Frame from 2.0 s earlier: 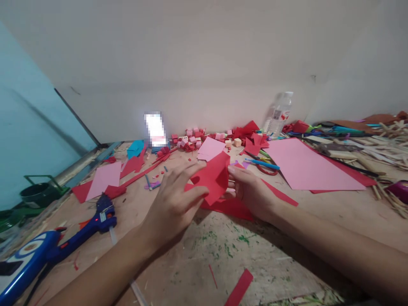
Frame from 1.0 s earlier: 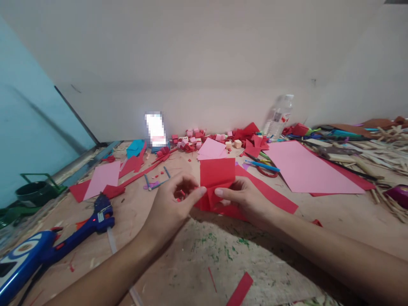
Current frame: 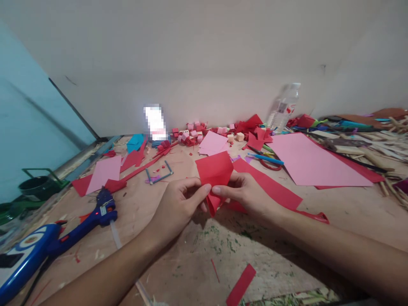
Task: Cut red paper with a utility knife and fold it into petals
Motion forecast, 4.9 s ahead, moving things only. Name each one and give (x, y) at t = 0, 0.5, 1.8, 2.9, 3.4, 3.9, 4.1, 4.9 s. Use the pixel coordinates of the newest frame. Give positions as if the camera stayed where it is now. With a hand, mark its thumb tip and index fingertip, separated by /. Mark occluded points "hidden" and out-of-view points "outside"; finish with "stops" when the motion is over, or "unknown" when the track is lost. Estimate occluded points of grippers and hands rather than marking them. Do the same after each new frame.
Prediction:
left hand: (212, 185)/(209, 204) (211, 183)/(209, 204) (210, 179)/(203, 202) (206, 177)/(203, 202) (210, 180)/(205, 203) (209, 179)/(205, 203) (207, 177)/(203, 201) (210, 180)/(207, 201)
right hand: (210, 189)/(210, 191) (207, 195)/(207, 203) (203, 207)/(204, 215) (203, 212)/(212, 219) (206, 201)/(202, 210) (205, 201)/(204, 210) (204, 207)/(208, 215) (206, 197)/(206, 206)

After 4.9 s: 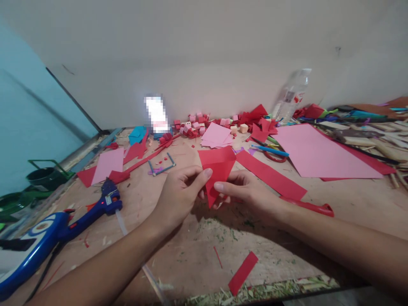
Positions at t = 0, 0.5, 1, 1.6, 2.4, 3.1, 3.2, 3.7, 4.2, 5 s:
folded red paper piece: (217, 169) (219, 166) (220, 165) (219, 168) (218, 166) (213, 213) (213, 215) (195, 180) (189, 174) (211, 167)
left hand: (212, 170)/(209, 192) (214, 172)/(208, 195) (213, 169)/(211, 192) (213, 170)/(206, 194) (211, 171)/(205, 194) (227, 193)/(217, 196) (227, 195)/(217, 198) (198, 159)/(190, 161) (185, 153)/(176, 153) (207, 166)/(203, 172)
right hand: (209, 187)/(208, 196) (210, 187)/(210, 193) (214, 181)/(212, 192) (224, 162)/(222, 181) (222, 166)/(219, 183) (211, 205)/(228, 213) (211, 205)/(224, 215) (213, 182)/(218, 197) (219, 172)/(219, 165) (218, 173)/(218, 176)

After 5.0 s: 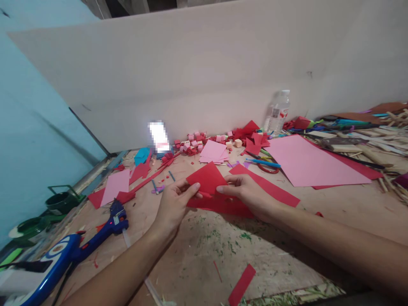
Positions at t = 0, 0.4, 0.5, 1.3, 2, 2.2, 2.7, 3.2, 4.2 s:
folded red paper piece: (208, 184) (211, 190) (212, 191) (210, 194) (212, 199) (213, 199) (214, 202) (218, 211) (214, 237)
left hand: (204, 183)/(202, 189) (206, 187)/(206, 189) (205, 187)/(206, 188) (203, 183)/(200, 186) (210, 190)/(210, 195) (209, 189)/(206, 204) (211, 192)/(211, 204) (213, 199)/(211, 215) (207, 238)/(213, 228)
right hand: (214, 189)/(215, 192) (216, 189)/(221, 192) (217, 188)/(219, 191) (227, 189)/(213, 185) (215, 190)/(215, 196) (215, 188)/(216, 197) (215, 186)/(230, 201) (212, 202)/(222, 210) unknown

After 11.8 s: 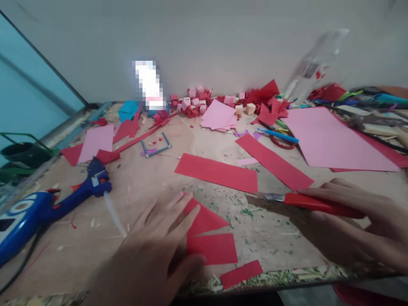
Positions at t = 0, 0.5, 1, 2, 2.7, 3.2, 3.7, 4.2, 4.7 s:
folded red paper piece: (205, 224) (187, 222) (180, 217) (206, 193) hidden hidden hidden hidden hidden
red utility knife: (310, 203) (288, 205) (292, 207) stops
wide red paper strip: (217, 173) (217, 173) (217, 173) (217, 173) (217, 173) (217, 173) (223, 173) (215, 143) (224, 173)
left hand: (196, 252)/(198, 208) (188, 229)/(184, 197) (182, 220)/(188, 214) (212, 167)/(212, 181) (199, 164)/(197, 177) (204, 190)/(205, 186) (204, 180)/(208, 167) (197, 155)/(198, 165) (216, 160)/(212, 157)
right hand: (317, 212)/(299, 194) (306, 218)/(283, 204) (257, 246)/(232, 232) (210, 183)/(212, 181) unknown

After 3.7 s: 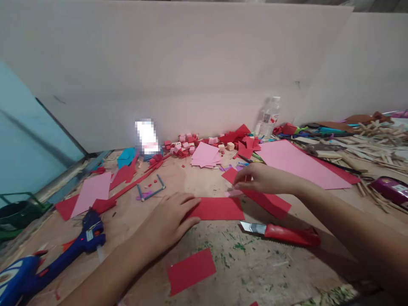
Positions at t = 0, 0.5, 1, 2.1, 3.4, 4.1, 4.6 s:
wide red paper strip: (215, 208) (204, 183) (213, 210) (204, 192) (208, 188) (208, 221) (207, 229)
left hand: (198, 218)/(201, 204) (190, 195)/(192, 204) (205, 199)/(203, 195) (189, 187)/(183, 190) (208, 186)/(205, 181) (218, 205)/(209, 210) (216, 213)/(210, 222)
right hand: (236, 186)/(237, 190) (229, 179)/(229, 181) (210, 195)/(220, 209) (220, 216)/(213, 202) (215, 191)/(205, 172) (213, 199)/(216, 204) (209, 205)/(216, 212)

